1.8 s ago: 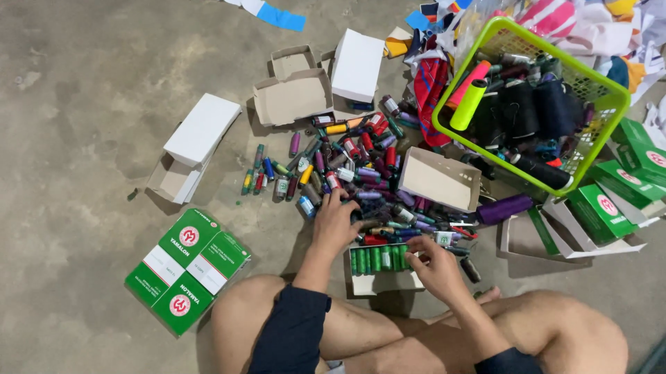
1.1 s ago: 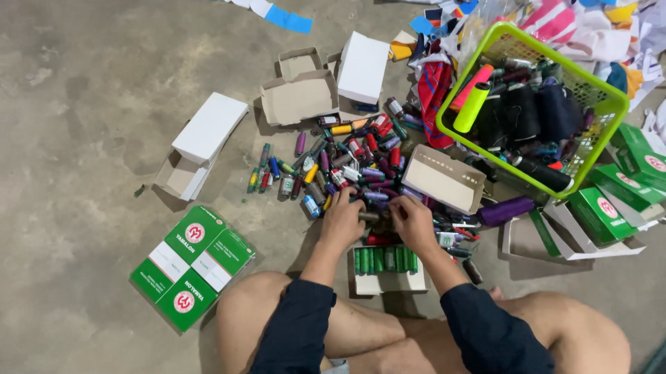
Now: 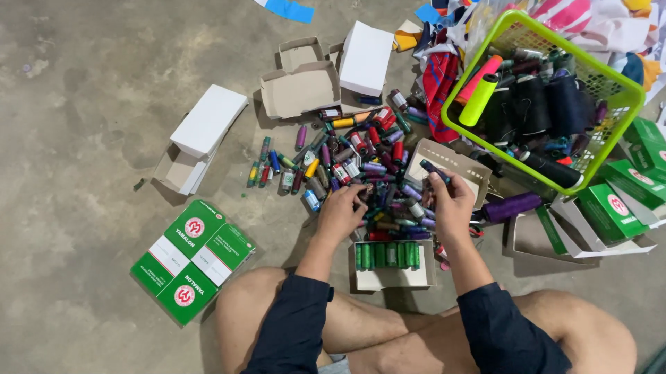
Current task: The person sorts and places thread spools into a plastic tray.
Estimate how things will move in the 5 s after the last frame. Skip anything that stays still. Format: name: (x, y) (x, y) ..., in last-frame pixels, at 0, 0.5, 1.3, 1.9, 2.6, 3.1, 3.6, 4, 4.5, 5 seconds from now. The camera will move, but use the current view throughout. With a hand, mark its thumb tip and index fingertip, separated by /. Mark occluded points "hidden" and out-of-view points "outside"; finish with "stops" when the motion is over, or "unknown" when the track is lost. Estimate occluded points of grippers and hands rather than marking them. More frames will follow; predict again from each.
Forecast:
dark teal thread spool: (434, 170) (398, 191) hidden hidden hidden hidden hidden hidden hidden hidden
left hand: (365, 208)/(365, 191) (377, 216)/(382, 190) (352, 188)/(352, 179) (360, 202)/(359, 186) (345, 187)/(340, 175) (341, 184)/(339, 165) (359, 194)/(359, 163) (354, 201)/(349, 184) (352, 195)/(349, 180) (368, 211)/(371, 183)
right hand: (433, 176)/(431, 173) (397, 196)/(396, 185) (404, 201)/(396, 168) (376, 202)/(378, 178) (375, 195)/(361, 183) (371, 198)/(365, 189) (382, 190)/(380, 185) (387, 188)/(376, 175) (406, 187)/(404, 185) (417, 189)/(418, 182)

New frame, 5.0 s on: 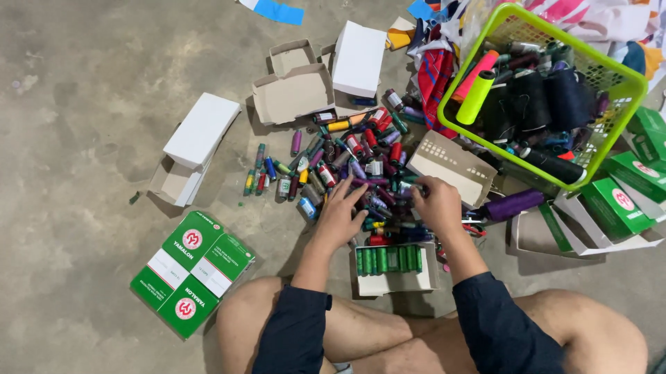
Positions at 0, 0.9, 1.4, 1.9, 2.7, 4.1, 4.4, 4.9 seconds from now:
shallow empty cardboard tray: (452, 168) (452, 168) (460, 167) (391, 165) (341, 150) (334, 160) (333, 170) (332, 172)
left hand: (365, 214)/(367, 186) (366, 214)/(368, 191) (366, 214)/(367, 190) (350, 184)/(347, 170) (313, 185)/(291, 159) (352, 200)/(352, 182) (358, 206)/(360, 188) (365, 211)/(365, 192)
right hand: (414, 189)/(416, 182) (391, 200)/(383, 180) (429, 182)/(439, 166) (387, 194)/(386, 192) (395, 193)/(398, 176) (468, 200)/(464, 183) (466, 231)/(460, 215) (473, 215)/(470, 202)

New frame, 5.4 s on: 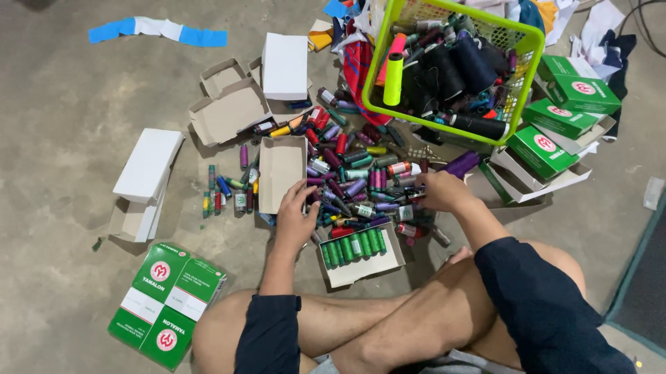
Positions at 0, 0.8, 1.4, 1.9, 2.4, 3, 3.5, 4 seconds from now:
left hand: (317, 202)/(317, 186) (317, 202)/(317, 187) (317, 202)/(317, 187) (319, 202)/(318, 187) (319, 203)/(316, 189) (328, 199)/(327, 204) (429, 158)/(433, 157) (477, 118)/(487, 112)
right hand: (421, 203)/(419, 187) (426, 189)/(424, 186) (422, 192)/(418, 188) (422, 204)/(420, 196) (428, 199)/(422, 187) (438, 177)/(436, 163) (478, 155)/(478, 140) (513, 117)/(517, 106)

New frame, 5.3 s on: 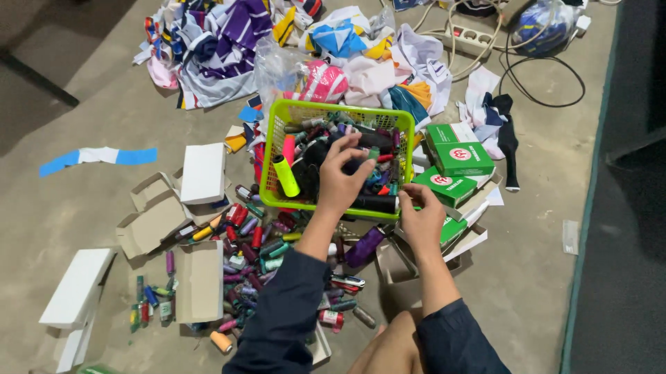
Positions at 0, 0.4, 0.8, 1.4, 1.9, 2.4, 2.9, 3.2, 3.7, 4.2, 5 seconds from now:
green thread spool: (371, 155) (281, 283) outside (264, 373) (264, 368) (273, 365) (264, 344) (267, 358) (259, 358) (262, 361) (245, 352)
left hand: (373, 164)/(368, 157) (279, 293)/(278, 278) outside outside/(254, 367) (268, 373)/(261, 357) outside/(265, 359) (254, 354)/(259, 343) (259, 356)/(263, 346) (269, 363)/(258, 338) (274, 368)/(271, 343) (253, 359)/(247, 338)
right hand: (402, 193)/(405, 185) (350, 223)/(347, 216) outside (278, 368)/(274, 359) (265, 370)/(258, 356) (293, 323)/(286, 330) (297, 343)/(286, 312) (270, 367)/(261, 353) (269, 366)/(263, 353) (271, 369)/(268, 353) (353, 275)/(350, 270)

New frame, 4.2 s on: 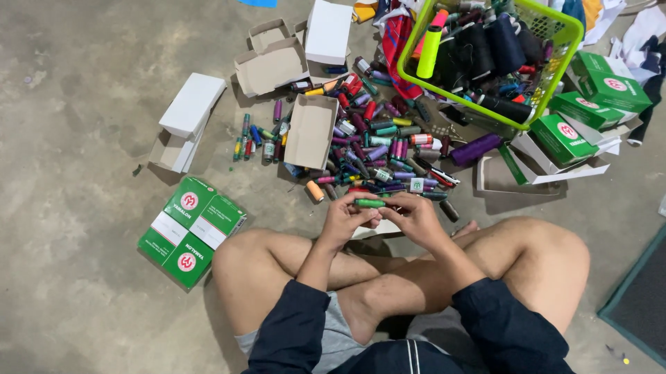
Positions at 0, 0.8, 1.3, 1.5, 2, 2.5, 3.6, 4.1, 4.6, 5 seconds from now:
green thread spool: (369, 204) (352, 194) stops
red and black thread snips: (443, 178) hidden hidden hidden hidden (417, 167) (426, 158) (422, 150) (423, 156) (432, 156)
left hand: (377, 213)/(377, 194) (360, 200)/(356, 184) stops
right hand: (380, 210)/(380, 197) (438, 175)/(435, 170) (445, 157)/(448, 151) (442, 171)/(445, 165) (435, 168)/(428, 161) (416, 169)/(412, 158) (429, 162)/(416, 155) (423, 154)/(417, 147) (420, 156)/(413, 152) (428, 162)/(435, 139)

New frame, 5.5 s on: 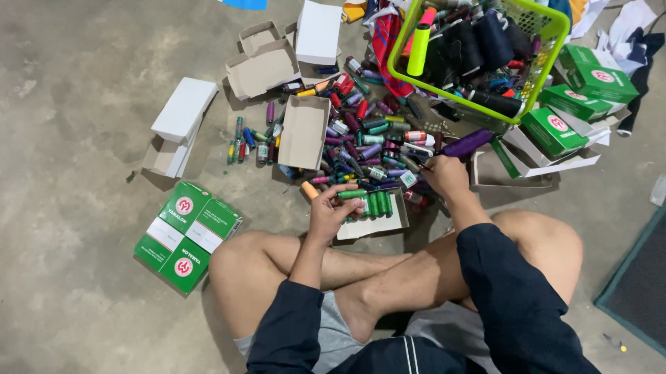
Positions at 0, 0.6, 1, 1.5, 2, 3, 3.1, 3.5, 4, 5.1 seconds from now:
red and black thread snips: (423, 165) (410, 162) (410, 168) (405, 174) (402, 171) (428, 164) (420, 169) (389, 193) (381, 204) (377, 204)
right hand: (428, 172)/(428, 167) (411, 173)/(408, 153) (416, 174)/(398, 163) (409, 163)/(393, 165) (407, 158)/(394, 170) (430, 146)/(412, 158) (420, 151)/(411, 171) (384, 179)/(394, 205) (371, 193)/(388, 213) (372, 199)/(381, 218)

